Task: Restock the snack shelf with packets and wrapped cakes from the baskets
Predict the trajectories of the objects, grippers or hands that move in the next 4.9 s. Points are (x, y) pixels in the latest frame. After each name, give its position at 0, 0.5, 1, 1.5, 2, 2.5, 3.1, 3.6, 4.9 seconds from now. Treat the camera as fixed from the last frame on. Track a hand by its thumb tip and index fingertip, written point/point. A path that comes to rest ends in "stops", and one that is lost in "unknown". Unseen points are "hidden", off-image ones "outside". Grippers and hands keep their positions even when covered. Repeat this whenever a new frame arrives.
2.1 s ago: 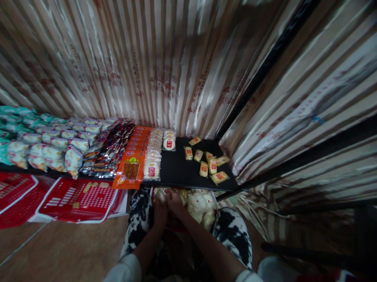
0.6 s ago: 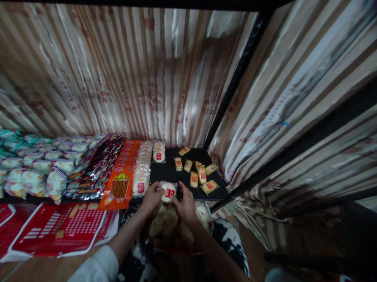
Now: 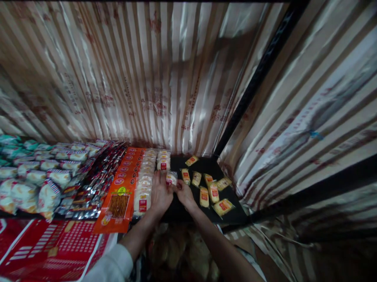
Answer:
round white wrapped cake with red label: (171, 179) (164, 171) (163, 171) (163, 172) (163, 172) (163, 172) (163, 172) (163, 172) hidden
round white wrapped cake with red label: hidden hidden hidden hidden hidden (165, 253) (169, 271) (171, 215) (164, 178)
left hand: (168, 188)/(168, 174) (169, 191)/(169, 177) (169, 189)/(168, 176) (173, 228)/(178, 219) (157, 265)/(159, 249) (158, 255)/(158, 246) (174, 257)/(173, 258) (161, 210)/(160, 200) (167, 188)/(166, 182)
right hand: (172, 185)/(172, 184) (169, 174)/(168, 174) (168, 174)/(169, 169) (178, 203)/(174, 198) (173, 256)/(166, 248) (172, 256)/(170, 238) (171, 268)/(164, 237) (175, 214)/(173, 210) (169, 179)/(171, 176)

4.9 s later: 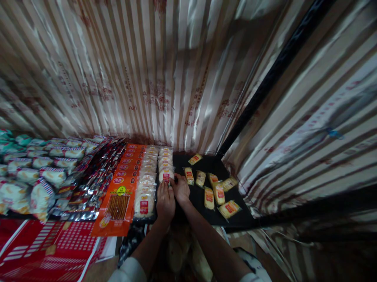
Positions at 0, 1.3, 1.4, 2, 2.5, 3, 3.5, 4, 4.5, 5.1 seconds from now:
round white wrapped cake with red label: hidden hidden hidden hidden (169, 263) (174, 265) (173, 201) (167, 186) (166, 183) (165, 182)
right hand: (172, 179)/(174, 176) (170, 234)/(167, 234) (170, 234)/(167, 233) (172, 248)/(166, 239) (177, 259)/(176, 233) (179, 268)/(174, 242) (177, 203)/(176, 201) (173, 189)/(173, 185) (172, 186)/(174, 180) (175, 178)/(175, 174)

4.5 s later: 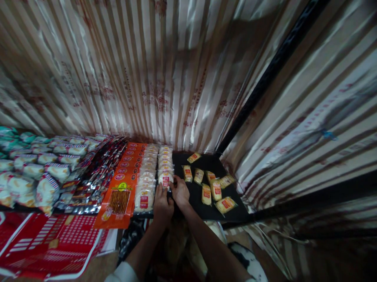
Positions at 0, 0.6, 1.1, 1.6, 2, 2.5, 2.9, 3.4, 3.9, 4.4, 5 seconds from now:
round white wrapped cake with red label: hidden hidden hidden hidden hidden hidden hidden (176, 255) (174, 258) (173, 247) (166, 190)
left hand: (169, 200)/(167, 187) (169, 198)/(169, 186) (167, 198)/(169, 186) (169, 197)/(169, 185) (170, 197)/(169, 185) (171, 217)/(176, 211) (176, 260)/(170, 240) (171, 254)/(173, 245) (168, 248)/(171, 242) (170, 227)/(168, 235) (167, 215)/(167, 201)
right hand: (171, 182)/(173, 177) (174, 175)/(174, 171) (174, 167)/(173, 164) unknown

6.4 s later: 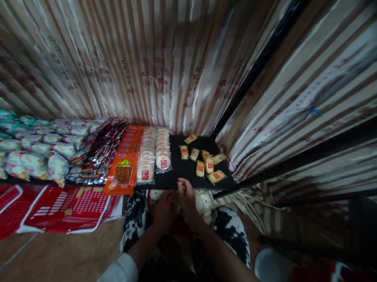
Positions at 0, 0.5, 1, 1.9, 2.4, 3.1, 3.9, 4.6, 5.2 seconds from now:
round white wrapped cake with red label: hidden (175, 205) (176, 207) (170, 185) (165, 168) stops
round white wrapped cake with red label: hidden hidden hidden hidden hidden hidden hidden (178, 222) (176, 211)
left hand: (172, 203)/(175, 195) (175, 214)/(173, 204) (167, 211)/(171, 204) (163, 187)/(163, 176) (165, 188)/(167, 177) (164, 185)/(165, 176) (182, 220)/(185, 212) (170, 212)/(169, 213) (166, 202)/(166, 204)
right hand: (181, 182)/(179, 179) (184, 205)/(180, 200) (181, 208)/(179, 193) (173, 186)/(174, 185) (170, 170)/(171, 169) (167, 170)/(170, 164) (197, 217)/(192, 207) (190, 230)/(179, 215) (182, 215)/(177, 211)

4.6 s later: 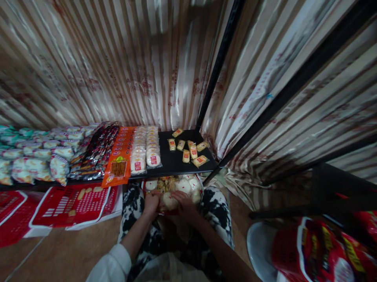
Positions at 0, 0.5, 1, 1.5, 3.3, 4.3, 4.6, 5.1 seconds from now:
round white wrapped cake with red label: (169, 201) (165, 190) (160, 181) (154, 164) stops
round white wrapped cake with red label: hidden hidden hidden hidden hidden (161, 187) (159, 198) (159, 187)
left hand: (162, 194)/(161, 195) (156, 185)/(156, 185) (153, 177)/(153, 174) (151, 173)/(154, 167) (158, 181)/(156, 180) (158, 186)/(161, 185) (162, 193)/(160, 196) (156, 184)/(156, 178)
right hand: (180, 206)/(171, 195) (171, 192)/(167, 191) (163, 181)/(163, 181) (159, 165)/(159, 164) (157, 186)/(155, 180) (167, 188)/(167, 188) (165, 198)/(157, 185) (161, 189)/(161, 185)

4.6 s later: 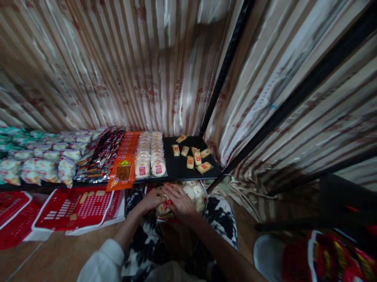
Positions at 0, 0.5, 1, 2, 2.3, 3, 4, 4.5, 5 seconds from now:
round white wrapped cake with red label: (164, 204) (164, 193) (160, 177) (159, 166) stops
round white wrapped cake with red label: hidden hidden hidden hidden hidden hidden (175, 197) (167, 196) (160, 174)
left hand: (167, 200)/(165, 202) (161, 189)/(161, 184) (154, 175)/(152, 166) (157, 178)/(159, 170) (158, 177)/(159, 169) (179, 210)/(184, 206) (170, 194)/(170, 193) (162, 188)/(160, 189) (155, 179)/(152, 169)
right hand: (170, 205)/(162, 191) (166, 194)/(165, 190) (164, 177)/(165, 178) (162, 168)/(164, 165) (162, 167)/(164, 163) (187, 204)/(188, 195) (180, 202)/(177, 198) (173, 193)/(170, 193) unknown

